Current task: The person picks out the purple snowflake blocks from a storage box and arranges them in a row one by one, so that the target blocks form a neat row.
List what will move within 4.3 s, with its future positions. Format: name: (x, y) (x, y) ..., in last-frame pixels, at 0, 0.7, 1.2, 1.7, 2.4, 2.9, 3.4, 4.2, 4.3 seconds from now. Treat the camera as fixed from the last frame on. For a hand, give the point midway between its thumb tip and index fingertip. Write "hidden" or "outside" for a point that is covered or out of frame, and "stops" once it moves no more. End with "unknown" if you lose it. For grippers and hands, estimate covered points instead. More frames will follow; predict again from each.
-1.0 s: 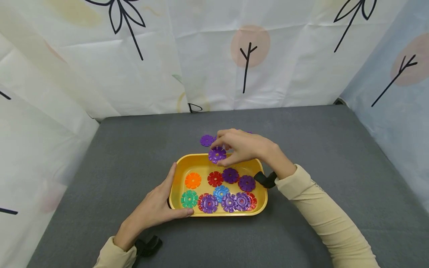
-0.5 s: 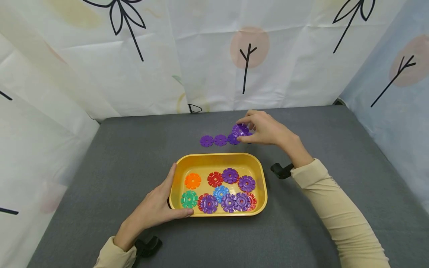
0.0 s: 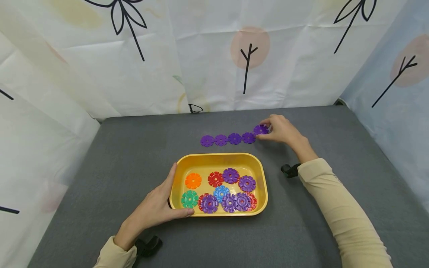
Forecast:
right hand: (258, 132) (262, 136) (260, 137) (258, 137) (254, 135) (220, 141) (196, 178) (206, 208) (206, 209)

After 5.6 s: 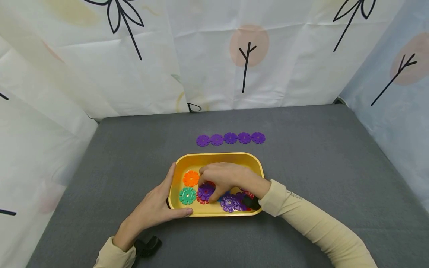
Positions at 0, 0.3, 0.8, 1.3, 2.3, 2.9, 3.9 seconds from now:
purple snowflake block: (206, 192) (205, 189) (205, 177) (223, 146) (268, 132) (274, 137) (270, 136)
right hand: (203, 197) (202, 194) (201, 182) (220, 151) (265, 132) (272, 138) (268, 137)

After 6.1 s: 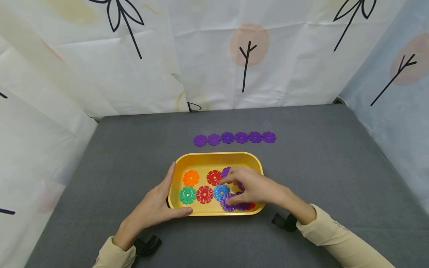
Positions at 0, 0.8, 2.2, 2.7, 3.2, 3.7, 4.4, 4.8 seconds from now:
purple snowflake block: (229, 203) (224, 194) (226, 180) (248, 148) (270, 137) (278, 137) (284, 136) (283, 136)
right hand: (222, 197) (217, 199) (222, 184) (246, 150) (268, 138) (277, 136) (282, 136) (280, 135)

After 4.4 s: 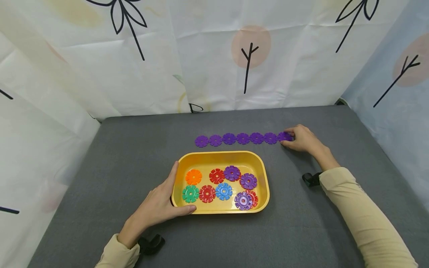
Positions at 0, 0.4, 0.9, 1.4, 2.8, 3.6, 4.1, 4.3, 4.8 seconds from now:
purple snowflake block: (233, 173) (233, 173) (233, 173) (233, 173) (231, 177) (229, 165) (247, 144) (262, 134) (295, 131)
right hand: (284, 137) (282, 136) (255, 138) (228, 170) (227, 179) (226, 166) (245, 145) (261, 135) (294, 130)

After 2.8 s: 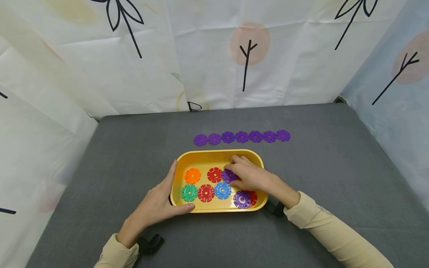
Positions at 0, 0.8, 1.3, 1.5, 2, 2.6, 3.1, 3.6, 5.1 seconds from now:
purple snowflake block: (230, 176) (228, 164) (246, 142) (261, 132) (294, 129) (298, 135) stops
right hand: (226, 178) (225, 165) (244, 143) (260, 134) (293, 128) (300, 135) (300, 134) (299, 133) (234, 205)

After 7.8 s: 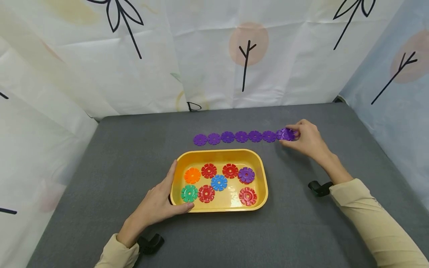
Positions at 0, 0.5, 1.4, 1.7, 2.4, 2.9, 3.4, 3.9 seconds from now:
purple snowflake block: (286, 135) (312, 134) (310, 134) (309, 133) (310, 134) (311, 134) stops
right hand: (284, 135) (310, 134) (311, 133) (309, 133) (309, 133) (311, 132) (280, 132) (247, 160)

